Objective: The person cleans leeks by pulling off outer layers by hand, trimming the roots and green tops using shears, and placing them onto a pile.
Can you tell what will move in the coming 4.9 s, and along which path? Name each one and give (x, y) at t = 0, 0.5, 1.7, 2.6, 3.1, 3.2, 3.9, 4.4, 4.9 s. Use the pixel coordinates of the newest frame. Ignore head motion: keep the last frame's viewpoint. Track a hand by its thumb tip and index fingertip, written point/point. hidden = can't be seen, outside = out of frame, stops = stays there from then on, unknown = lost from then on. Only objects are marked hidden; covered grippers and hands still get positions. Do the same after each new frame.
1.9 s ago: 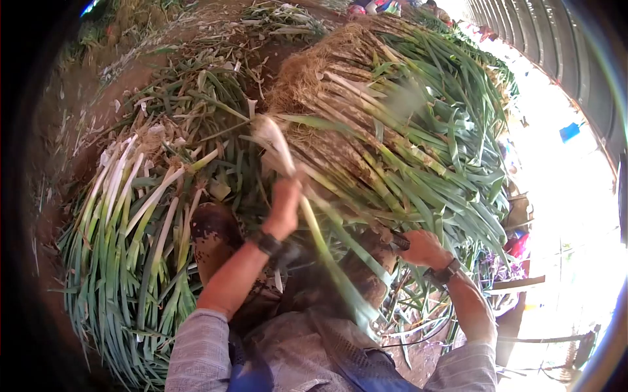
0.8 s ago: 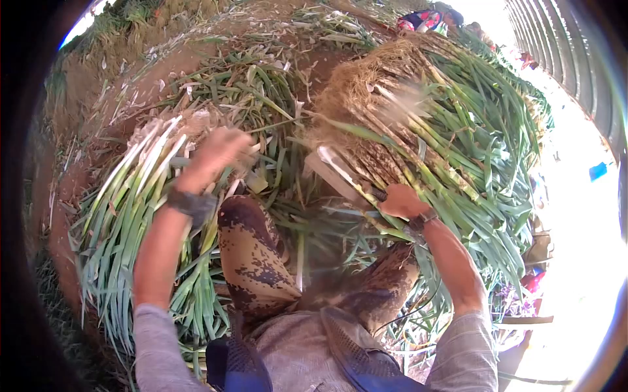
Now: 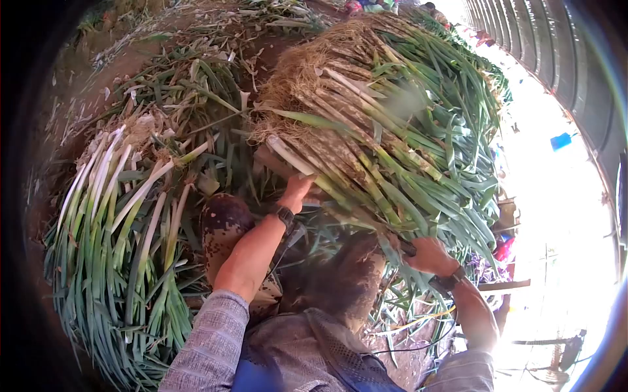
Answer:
black-handled metal trimming tool: (394, 242) (403, 243) (361, 229) (342, 191) (391, 123) (369, 144) (310, 202) (327, 192) (352, 181)
thick leek: (329, 188) (332, 190) (311, 198) (318, 213) (327, 223) (305, 208) (191, 73) outside (248, 130)
left hand: (317, 169)/(314, 171) (309, 157)/(320, 160) (296, 177)/(305, 183) (295, 173)/(305, 175) (309, 187)/(319, 190) (278, 157)/(290, 163) unknown
right hand: (405, 253)/(414, 249) (412, 263)/(419, 258) (372, 247)/(384, 242) (345, 204)/(355, 197) (370, 153)/(376, 161) (369, 170)/(378, 173) (340, 223)/(353, 215) (348, 218)/(359, 209) (366, 213)/(371, 205)

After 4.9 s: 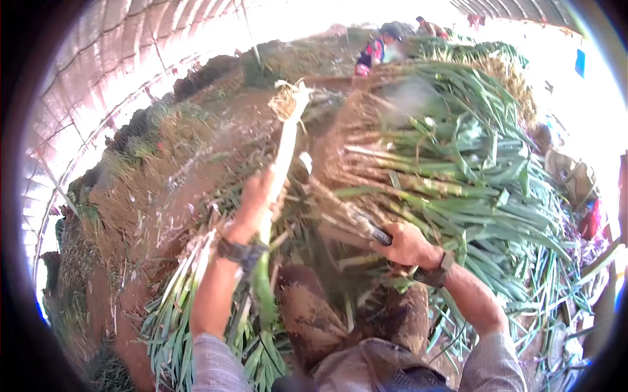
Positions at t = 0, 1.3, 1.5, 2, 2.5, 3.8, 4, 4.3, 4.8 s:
black-handled metal trimming tool: (361, 222) (454, 282) (441, 294) (422, 274) (401, 228) (418, 261) (413, 261) (439, 261) (449, 262)
leek with long green leaves: hidden (408, 250) (393, 274) (390, 268) (388, 261) (397, 293) (397, 293) (375, 280) (361, 279)
left hand: (272, 165)/(283, 184) (390, 226)/(396, 230) (379, 242)/(385, 245) (375, 246)/(383, 248) (378, 247)/(384, 249) (386, 270)/(392, 275) (385, 269)/(392, 274) (356, 246)/(364, 251) (341, 235)/(340, 241)
right hand: (378, 241)/(388, 236) (456, 300)/(468, 300) (445, 311)/(458, 306) (423, 286)/(435, 283) (399, 237)/(416, 235) (421, 268)/(433, 261) (417, 266)/(430, 260) (441, 273)/(456, 267) (454, 271)/(468, 267)

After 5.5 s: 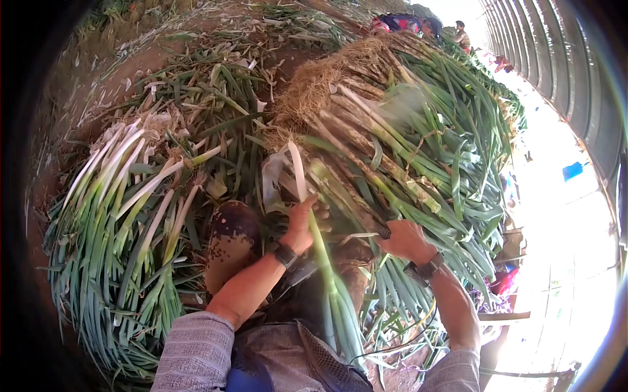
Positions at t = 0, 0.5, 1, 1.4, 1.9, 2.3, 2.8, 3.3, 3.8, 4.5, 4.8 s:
black-handled metal trimming tool: (375, 224) (375, 223) (345, 194) (351, 197) (350, 204) (336, 188) (333, 178) (370, 265) (384, 284) (345, 243) (347, 231)
leek with long green leaves: (320, 250) (326, 247) (325, 240) (330, 238) (331, 232) (323, 247) (296, 237) (276, 212) (274, 203) (281, 203) (281, 197)
thin leek with long green leaves: (355, 211) (355, 211) (355, 211) (355, 211) (352, 217) (340, 243) (309, 232) (281, 203) (299, 200) (310, 200) (293, 187)
left hand: (315, 192)/(317, 199) (310, 191)/(318, 193) (305, 190)/(316, 192) (309, 187)/(317, 188) (310, 182)/(322, 189) (316, 206)/(322, 215) (275, 190)/(287, 196) (247, 163)/(257, 166) (257, 155)/(262, 148) (260, 140)/(287, 135) (245, 136)/(276, 131)
right hand: (378, 237)/(389, 235) (380, 233)/(391, 228) (343, 202)/(359, 199) (351, 208)/(366, 206) (351, 215)/(365, 211) (339, 195)/(354, 191) (337, 193)/(352, 189) (373, 281)/(379, 270) (390, 300)/(398, 294) (355, 256)/(368, 250) (353, 248)/(366, 247)

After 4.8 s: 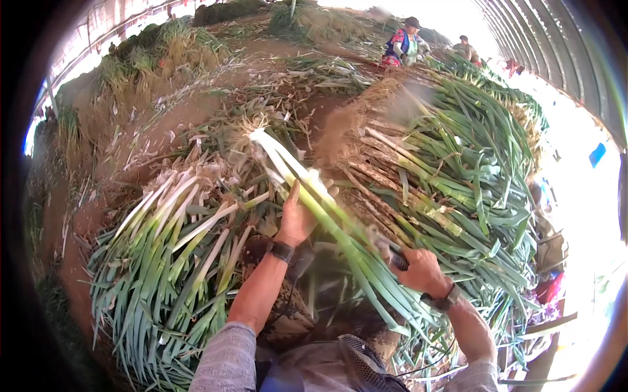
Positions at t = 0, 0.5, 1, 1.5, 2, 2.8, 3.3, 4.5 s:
black-handled metal trimming tool: (386, 249) (366, 249) (407, 268) (407, 278) (428, 283) (447, 277) (449, 279) (414, 330)
leek with long green leaves: (328, 223) (320, 225) (205, 166) hidden hidden hidden hidden hidden
thin leek with long green leaves: (337, 211) (328, 214) (217, 157) hidden hidden hidden hidden hidden
pair of leeks: hidden hidden hidden hidden (383, 243) (396, 243) (386, 269) (379, 287)
left hand: (295, 177)/(319, 171) (293, 184)/(313, 185) (141, 117)/(142, 114) (106, 170)/(98, 153) (372, 222)/(371, 221) (390, 222)/(393, 221) (378, 223)/(385, 231) (364, 268)/(373, 271)
right hand: (391, 262)/(403, 261) (372, 259)/(385, 252) (407, 284)/(418, 280) (407, 291)/(415, 292) (428, 299)/(440, 304) (449, 293)/(461, 297) (447, 298)/(460, 302) (420, 341)/(431, 341)

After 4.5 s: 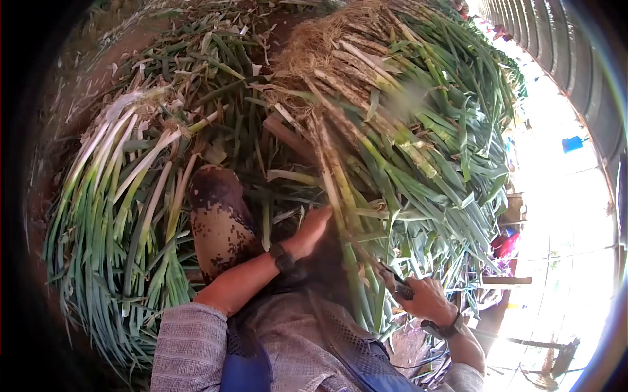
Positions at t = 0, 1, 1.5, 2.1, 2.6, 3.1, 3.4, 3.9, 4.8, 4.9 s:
black-handled metal trimming tool: (389, 277) (380, 246) (388, 251) (368, 219) (367, 210) (362, 208) (388, 263) (390, 271) (391, 279) (399, 274)
left hand: (330, 202)/(340, 206) (326, 203)/(328, 199) (322, 171)/(326, 171) (321, 174)/(324, 176) (323, 190)/(323, 193) (324, 192)/(323, 192) (324, 186)/(325, 187) (323, 183)/(324, 183) (333, 197)/(334, 200) (335, 199)/(335, 202)
right hand: (396, 292)/(407, 291) (385, 262)/(396, 261) (390, 267)/(401, 266) (373, 231)/(384, 229) (368, 222)/(380, 218) (366, 216)/(379, 214) (394, 278)/(401, 277) (397, 285)/(409, 288) (401, 293)/(412, 293) (403, 290)/(413, 289)

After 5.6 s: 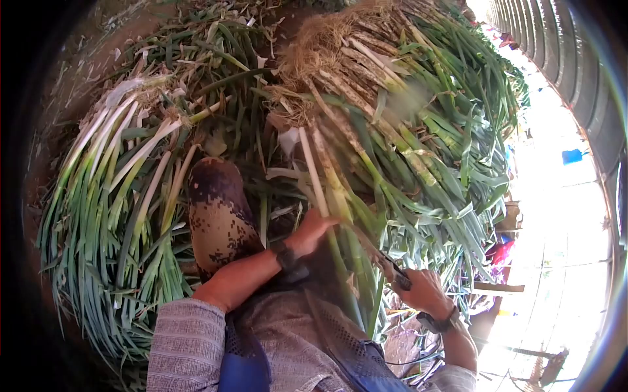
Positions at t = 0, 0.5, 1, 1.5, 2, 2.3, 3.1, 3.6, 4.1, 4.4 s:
black-handled metal trimming tool: (389, 269) (373, 214) (384, 257) (386, 221) (379, 210) (391, 228) (384, 219) (399, 248) (403, 250) (397, 246)
pair of leeks: (339, 231) (333, 221) (330, 218) (343, 225) (339, 229) (337, 230) (329, 231) (324, 238) (328, 233) (331, 231)
left hand: (339, 216)/(341, 210) (330, 200)/(327, 199) (311, 148)/(313, 150) (342, 184)/(341, 187) (337, 187)/(338, 194) (330, 185)/(337, 189) (322, 185)/(334, 199) (319, 192)/(317, 193) (323, 177)/(326, 182) (324, 172)/(335, 174)
right hand: (395, 282)/(405, 282) (375, 229)/(386, 226) (391, 272)/(399, 267) (393, 232)/(403, 233) (387, 221)/(396, 219) (396, 238)/(406, 237) (393, 226)/(402, 225) (410, 261)/(421, 259) (410, 265)/(420, 263) (406, 257)/(415, 257)

